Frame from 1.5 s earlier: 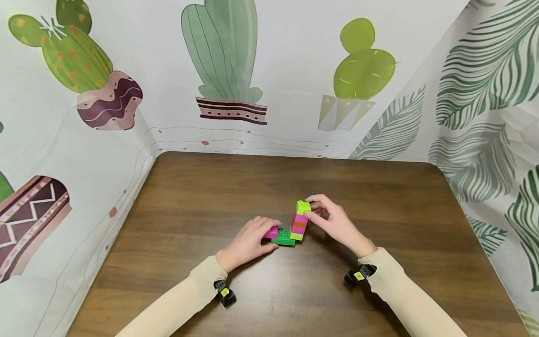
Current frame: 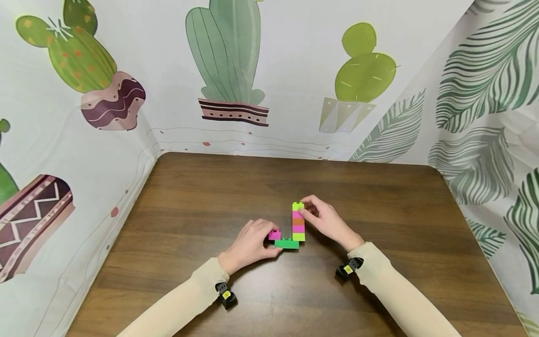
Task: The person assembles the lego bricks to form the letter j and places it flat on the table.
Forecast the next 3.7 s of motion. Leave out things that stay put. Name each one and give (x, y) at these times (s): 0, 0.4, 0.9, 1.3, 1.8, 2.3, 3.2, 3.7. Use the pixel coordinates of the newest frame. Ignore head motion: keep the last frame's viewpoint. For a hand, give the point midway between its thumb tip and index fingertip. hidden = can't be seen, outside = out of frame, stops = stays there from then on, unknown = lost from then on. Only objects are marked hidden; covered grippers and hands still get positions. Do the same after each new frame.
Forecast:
small blue lego brick: (312, 199) (312, 199) (312, 199) (312, 199) (312, 200) (309, 201) (299, 203) (299, 203)
left hand: (281, 242) (282, 245) (283, 244) (284, 243) (274, 232) (256, 225) stops
right hand: (301, 208) (301, 212) (302, 214) (308, 209) (316, 199) (310, 200) (302, 201) (302, 202)

